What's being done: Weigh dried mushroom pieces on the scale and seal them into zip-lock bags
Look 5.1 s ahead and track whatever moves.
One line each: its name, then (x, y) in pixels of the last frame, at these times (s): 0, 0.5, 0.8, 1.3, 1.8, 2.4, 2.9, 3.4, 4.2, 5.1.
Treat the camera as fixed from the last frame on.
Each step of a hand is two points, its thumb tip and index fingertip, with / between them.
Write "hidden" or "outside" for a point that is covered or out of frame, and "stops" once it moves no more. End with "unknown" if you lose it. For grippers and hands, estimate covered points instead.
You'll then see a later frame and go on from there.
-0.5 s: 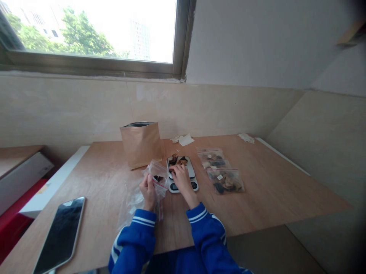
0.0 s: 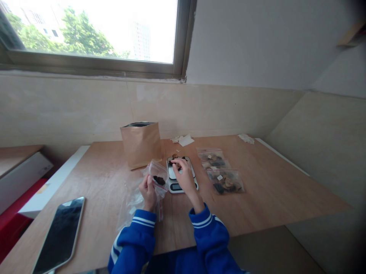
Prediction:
handful of brown dried mushroom pieces: (178, 164) (182, 164) (184, 164) (163, 164) (167, 163) (154, 169) hidden hidden hidden hidden
dark curled dried mushroom piece: (172, 160) (172, 160) (172, 160) (172, 160) (172, 160) (172, 160) (172, 160) (173, 158) (150, 174) (149, 176)
left hand: (150, 176)/(155, 182) (151, 176)/(154, 184) (151, 176)/(154, 184) (148, 176)/(152, 182) (148, 175)/(151, 184) (147, 177)/(152, 177) (151, 180)/(155, 181) (145, 178)/(151, 179) (143, 177)/(149, 174) (145, 178)/(149, 185)

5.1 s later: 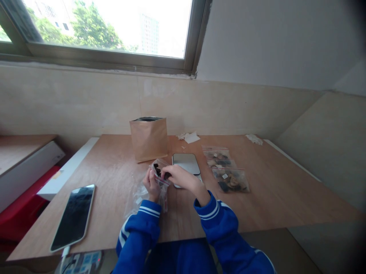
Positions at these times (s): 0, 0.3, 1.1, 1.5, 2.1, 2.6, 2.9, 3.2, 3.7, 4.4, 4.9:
clear zip-lock bag with red seal: (161, 175) (161, 176) (161, 176) (164, 175) (174, 173) (174, 175) (174, 176) (181, 180) (184, 184) (185, 185) (186, 186)
left hand: (151, 171)/(155, 178) (150, 170)/(154, 177) (150, 172)/(154, 177) (153, 172)/(157, 178) (160, 166)/(164, 167) (157, 166)/(158, 168) (158, 166)/(159, 167) (166, 168)/(167, 171) (168, 172)/(170, 175) (170, 174)/(170, 178) (172, 175)/(170, 177)
right hand: (170, 177)/(161, 181) (169, 184)/(161, 186) (164, 172)/(160, 172) (168, 176)/(168, 175) (187, 170)/(186, 175) (191, 166)/(192, 162) (190, 169)/(186, 172) (200, 171)/(195, 173) (202, 176)/(200, 177) stops

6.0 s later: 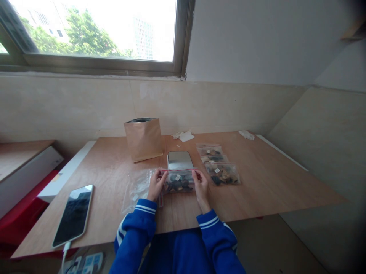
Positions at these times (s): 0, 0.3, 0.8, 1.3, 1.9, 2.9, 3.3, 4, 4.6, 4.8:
left hand: (167, 173)/(167, 173) (168, 174)/(168, 174) (168, 174)/(167, 174) (170, 174)/(169, 174) (169, 175)/(169, 175) (171, 176)/(170, 177) (173, 178)/(173, 178) (173, 177)/(172, 177) (175, 179)/(174, 178) (176, 180)/(175, 179)
right hand: (194, 171)/(192, 172) (194, 172)/(192, 172) (194, 172)/(192, 172) (190, 173)/(189, 173) (189, 173)/(188, 173) (186, 175)/(186, 175) (182, 178)/(182, 179) (183, 177)/(182, 176) (182, 178)/(181, 179) (180, 180)/(179, 180)

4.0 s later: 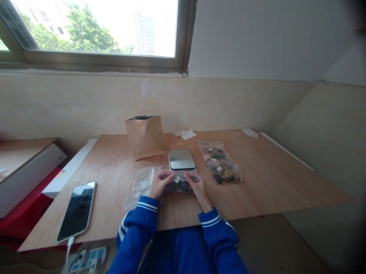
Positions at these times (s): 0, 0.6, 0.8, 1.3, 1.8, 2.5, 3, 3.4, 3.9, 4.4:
clear zip-lock bag with red seal: (180, 183) (180, 184) (179, 184) (180, 184) (180, 184) (179, 182) (178, 182) (195, 182) (228, 185) (228, 180)
left hand: (174, 174)/(174, 175) (176, 177)/(176, 176) (177, 177)/(177, 176) (178, 178)/(178, 177) (179, 178)/(177, 180) (165, 169)/(173, 176) (157, 168)/(173, 172) (157, 167)/(172, 175) (161, 165)/(169, 170) (135, 120)/(137, 121)
right hand: (185, 175)/(184, 174) (183, 176)/(183, 176) (181, 178)/(181, 178) (181, 179)/(180, 178) (181, 177)/(180, 178) (193, 171)/(189, 179) (197, 171)/(190, 180) (216, 171)/(209, 182) (234, 174)/(243, 166) (221, 177)/(223, 168)

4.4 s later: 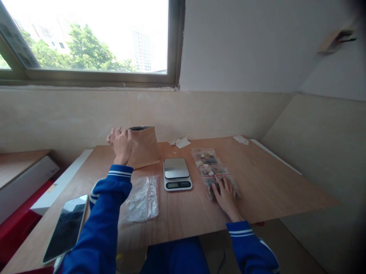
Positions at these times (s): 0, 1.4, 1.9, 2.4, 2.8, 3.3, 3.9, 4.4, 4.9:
brown paper pouch with red label: (142, 147) (149, 171) (148, 171) (149, 169) (149, 167) stops
handful of dark and tan dried mushroom pieces: hidden hidden hidden hidden (152, 182) (177, 175) (178, 165) stops
left hand: (129, 132)/(132, 133) (144, 187)/(149, 182) (142, 183)/(145, 178) (145, 182)/(148, 179) (146, 178)/(147, 175) (144, 168)/(144, 165) (141, 171)/(140, 167) stops

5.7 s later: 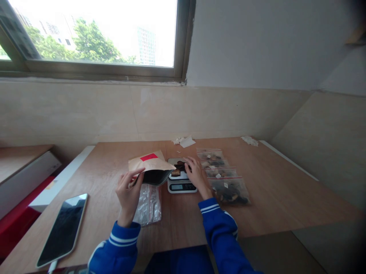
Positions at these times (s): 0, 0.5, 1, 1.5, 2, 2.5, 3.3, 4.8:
left hand: (144, 174)/(143, 169) (146, 178)/(147, 174) (143, 184)/(145, 179) (142, 180)/(143, 176) (145, 175)/(146, 172) (144, 173)/(145, 170) (143, 175)/(143, 172) (145, 181)/(146, 177)
right hand: (187, 163)/(183, 159) (154, 182)/(148, 176) unknown

